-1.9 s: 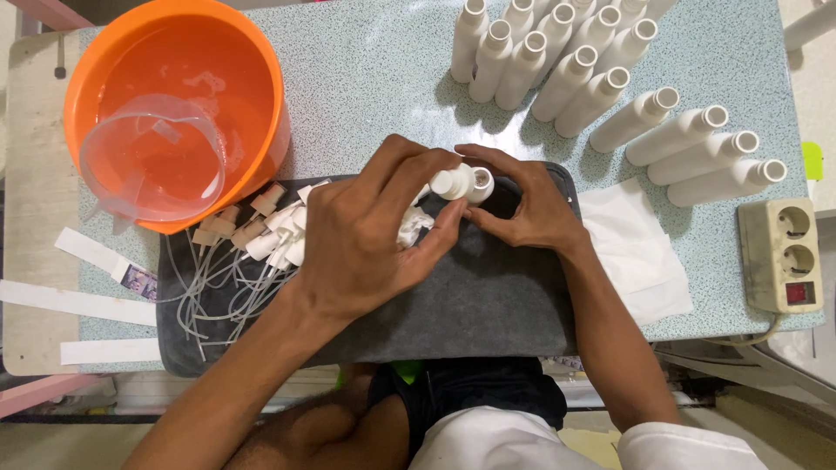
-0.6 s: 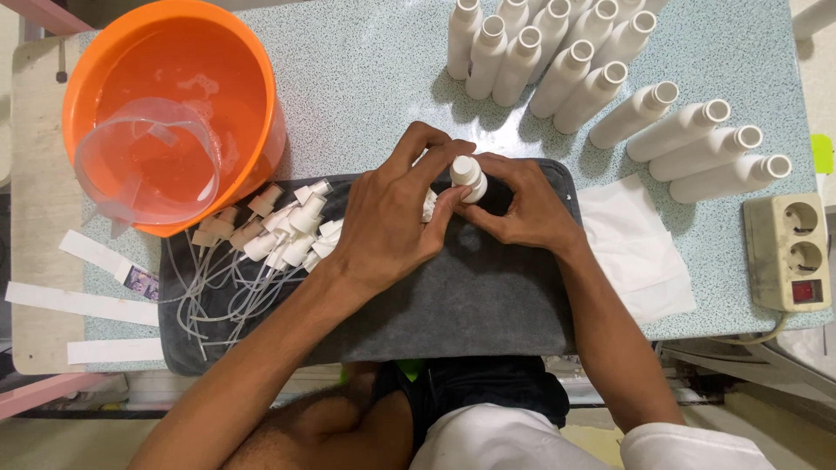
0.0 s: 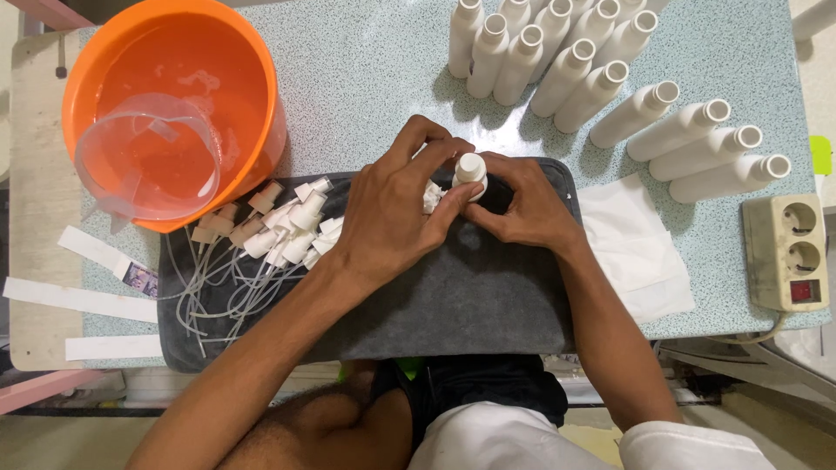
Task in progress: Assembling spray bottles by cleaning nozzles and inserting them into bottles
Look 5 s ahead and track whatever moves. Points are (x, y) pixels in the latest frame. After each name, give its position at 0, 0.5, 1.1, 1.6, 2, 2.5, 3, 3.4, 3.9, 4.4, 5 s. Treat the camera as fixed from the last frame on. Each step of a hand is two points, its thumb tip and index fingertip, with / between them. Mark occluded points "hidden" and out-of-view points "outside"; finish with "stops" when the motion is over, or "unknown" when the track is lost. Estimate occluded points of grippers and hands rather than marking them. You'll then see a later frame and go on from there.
white plastic bottle: (474, 187) (473, 186) (472, 186) (473, 187) (471, 188) (447, 212) (443, 217) (441, 218) (442, 213) (442, 218) hidden
white spray nozzle with tube: (470, 167) (471, 169) (477, 176) (475, 174) (475, 176) (448, 202) (442, 209) (440, 210) (441, 207) (442, 213) (449, 211)
crumpled white tissue: (432, 196) (431, 194) (434, 196) (434, 197) (437, 194) (417, 212) (421, 218) (424, 223) hidden hidden hidden
left hand: (477, 183)/(462, 152) (479, 185)/(464, 155) (477, 189)/(477, 159) (469, 194)/(474, 167) (466, 195)/(474, 169) (436, 219)/(439, 204) (434, 226)/(443, 209) (415, 228)/(439, 223) (445, 219)/(431, 195) (412, 232)/(434, 226) (444, 220)/(443, 204)
right hand: (466, 197)/(463, 187) (465, 198)/(454, 176) (467, 195)/(451, 167) (458, 202)/(451, 168) (454, 204)/(451, 176) (435, 230)/(430, 201) (431, 238)/(430, 210) (437, 230)/(431, 210) (442, 224)/(442, 191) stops

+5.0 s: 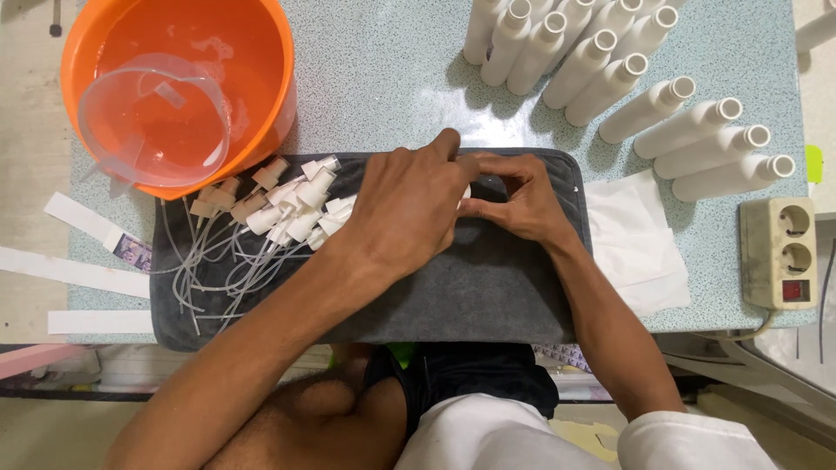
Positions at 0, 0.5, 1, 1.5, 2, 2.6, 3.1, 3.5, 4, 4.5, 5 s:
left hand: (460, 201)/(459, 185) (457, 197)/(454, 175) (454, 201)/(456, 180) (453, 198)/(450, 177) (451, 198)/(447, 177) (453, 202)/(462, 171) (459, 205)/(465, 175) (456, 204)/(474, 170) (464, 200)/(452, 170) (460, 200)/(457, 168) (474, 203)/(452, 178)
right hand: (453, 207)/(455, 174) (454, 206)/(457, 179) (452, 209)/(452, 177) (452, 209)/(452, 175) (451, 208)/(452, 175) (448, 208)/(452, 175) (453, 209)/(457, 172) (454, 204)/(456, 173) (459, 205)/(456, 167) (456, 206)/(456, 167) (450, 212)/(449, 195)

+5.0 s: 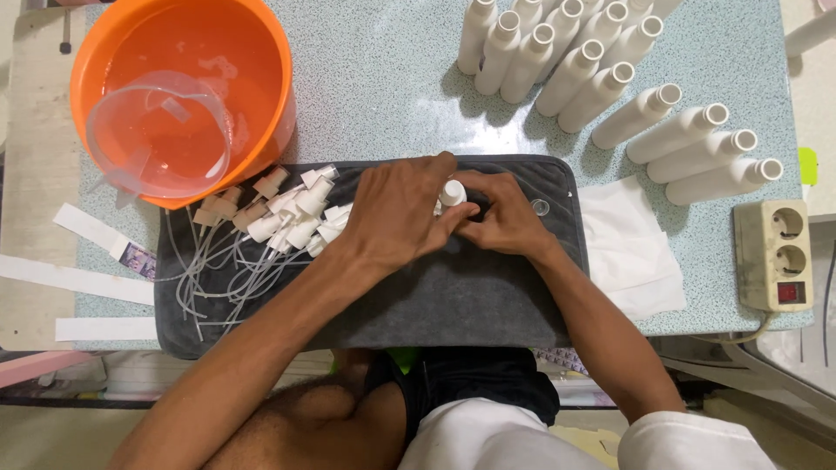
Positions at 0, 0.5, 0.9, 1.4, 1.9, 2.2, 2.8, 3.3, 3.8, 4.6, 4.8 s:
white plastic bottle: (449, 201) (458, 193) (470, 201) (462, 197) (523, 184) (607, 165) (592, 175) (519, 203) (495, 202) (459, 223) (476, 218)
white spray nozzle with tube: (452, 192) (463, 181) (476, 191) (467, 190) (570, 139) (690, 116) (660, 116) (542, 130) (499, 136) (448, 179) (468, 170)
small clear plastic cap: (539, 206) (539, 206) (539, 206) (539, 206) (539, 206) (539, 206) (510, 191) (480, 174) (460, 194) (424, 227) (441, 225)
crumpled white tissue: hidden hidden hidden hidden hidden hidden hidden hidden (394, 136) (444, 169) (471, 148)
left hand: (466, 210)/(444, 186) (487, 187)/(450, 174) (497, 203)/(464, 185) (490, 198)/(455, 179) (450, 159)/(425, 187) (508, 214)/(498, 199) (531, 211)/(520, 193) (489, 188)/(492, 149) (409, 142)/(420, 136) (442, 183)/(450, 155) (441, 179)/(471, 132)
right hand: (444, 219)/(443, 202) (433, 235)/(440, 183) (451, 222)/(457, 212) (443, 218)/(445, 200) (499, 204)/(490, 171) (609, 152)/(597, 121) (587, 172)/(568, 134) (522, 184)/(473, 136) (469, 196)/(447, 182) (434, 246)/(415, 231) (450, 234)/(433, 221)

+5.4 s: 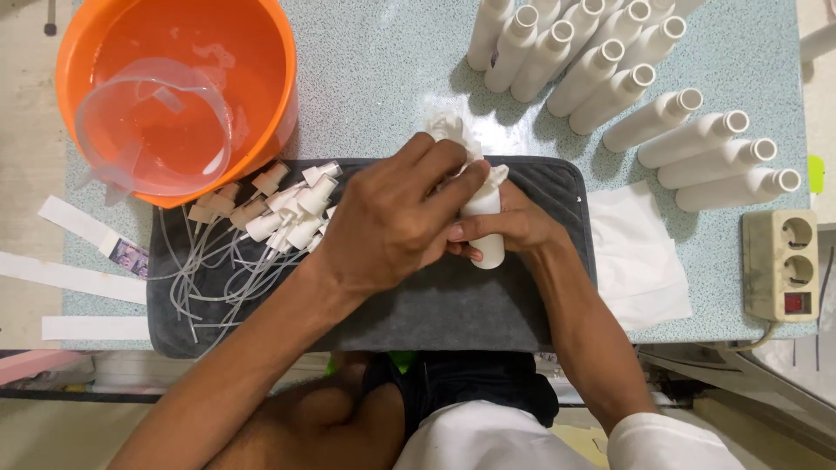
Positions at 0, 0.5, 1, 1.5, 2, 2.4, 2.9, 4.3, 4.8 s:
white plastic bottle: (483, 222) (480, 221) (472, 215) (487, 238) (490, 238) (482, 244) (469, 226) (484, 244) (475, 245)
white spray nozzle with tube: hidden hidden hidden (481, 168) (488, 177) (485, 185) hidden (493, 187) (484, 201)
crumpled white tissue: (464, 150) (460, 149) (446, 137) (495, 171) (484, 159) (502, 158) (489, 157) (454, 194) (468, 194)
left hand: (456, 195)/(477, 166) (510, 227)/(481, 164) (459, 159)/(460, 155) (480, 197)/(485, 178) (469, 171)/(469, 162) (474, 164)/(476, 148) (467, 183)/(475, 166) (467, 190)/(473, 180) (456, 187)/(463, 180)
right hand: (449, 234)/(440, 213) (442, 233)/(432, 198) (433, 227)/(446, 222) (481, 258)/(462, 265) (486, 254)/(462, 254) (482, 252)/(456, 252) (444, 227)/(438, 217) (468, 266)/(450, 262) (465, 261)/(448, 256)

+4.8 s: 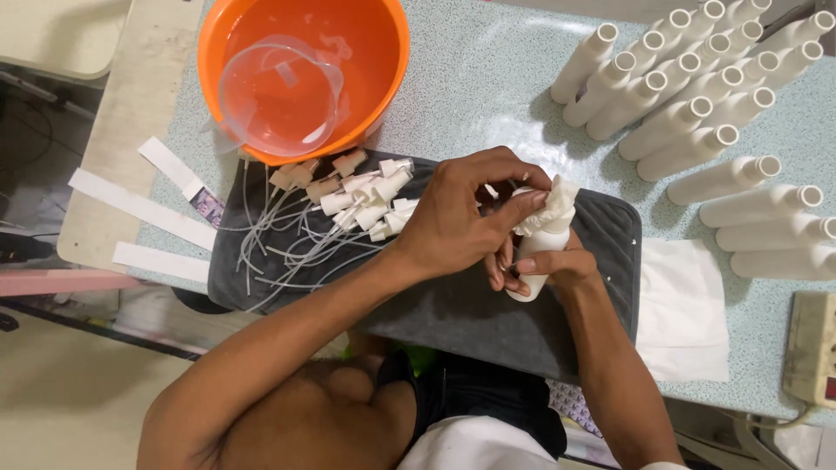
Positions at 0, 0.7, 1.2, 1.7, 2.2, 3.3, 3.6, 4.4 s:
white plastic bottle: (537, 257) (531, 258) (533, 253) (524, 247) (529, 250) (555, 223) stops
white spray nozzle with tube: (555, 218) (539, 216) (538, 215) (538, 215) (537, 215) (594, 156) (593, 163) (591, 155)
crumpled white tissue: (553, 205) (547, 194) (550, 192) (548, 200) (543, 193) (519, 149) (526, 202) (488, 154)
left hand: (543, 196)/(550, 192) (538, 176)/(546, 171) (535, 191)/(550, 171) (547, 204)/(539, 179) (527, 195)/(536, 173) (530, 150)/(522, 145) (515, 207)/(523, 185) (486, 162)/(509, 139)
right hand: (525, 269)/(508, 262) (517, 269)/(499, 264) (513, 259)/(479, 220) (509, 204)/(499, 190) (495, 259)/(484, 247) (568, 187)/(531, 163) (572, 185)/(504, 141) (577, 177)/(509, 151)

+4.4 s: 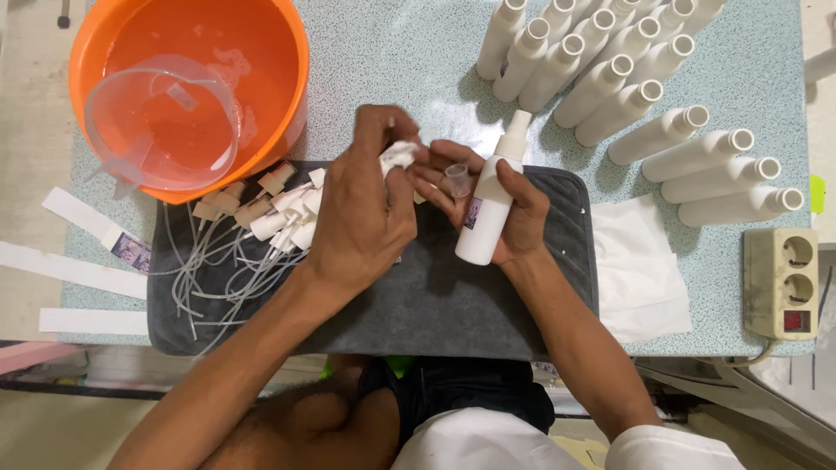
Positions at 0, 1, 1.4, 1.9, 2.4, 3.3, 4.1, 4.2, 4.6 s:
white plastic bottle: (489, 211) (469, 215) (461, 219) (455, 226) (459, 228) (472, 218) (471, 211) (480, 207) (490, 204)
white spray nozzle with tube: (515, 136) (470, 180) (456, 204) (451, 214) (458, 216) (491, 165) (458, 132) (469, 131) (477, 129)
small clear plastic cap: (457, 180) (440, 182) (445, 195) (450, 207) (457, 209) (496, 151) (455, 120) (467, 115) (474, 112)
crumpled white tissue: (398, 157) (395, 182) (432, 196) (423, 194) (413, 177) (391, 141) (463, 162) (466, 169) (478, 199)
left hand: (399, 166)/(417, 138) (446, 195)/(444, 173) (448, 205)/(461, 170) (470, 189)/(471, 180) (468, 182)/(490, 177) (399, 173)/(402, 116) (445, 187)/(463, 149) (476, 212)/(492, 192) (496, 216)/(502, 206)
right hand: (504, 162)/(433, 144) (431, 220)/(425, 183) (432, 222)/(430, 213) (413, 245)/(422, 241) (416, 248)/(422, 238) (462, 227)/(437, 207) (485, 156)/(459, 165) (500, 145)/(433, 154) (507, 138)/(453, 149)

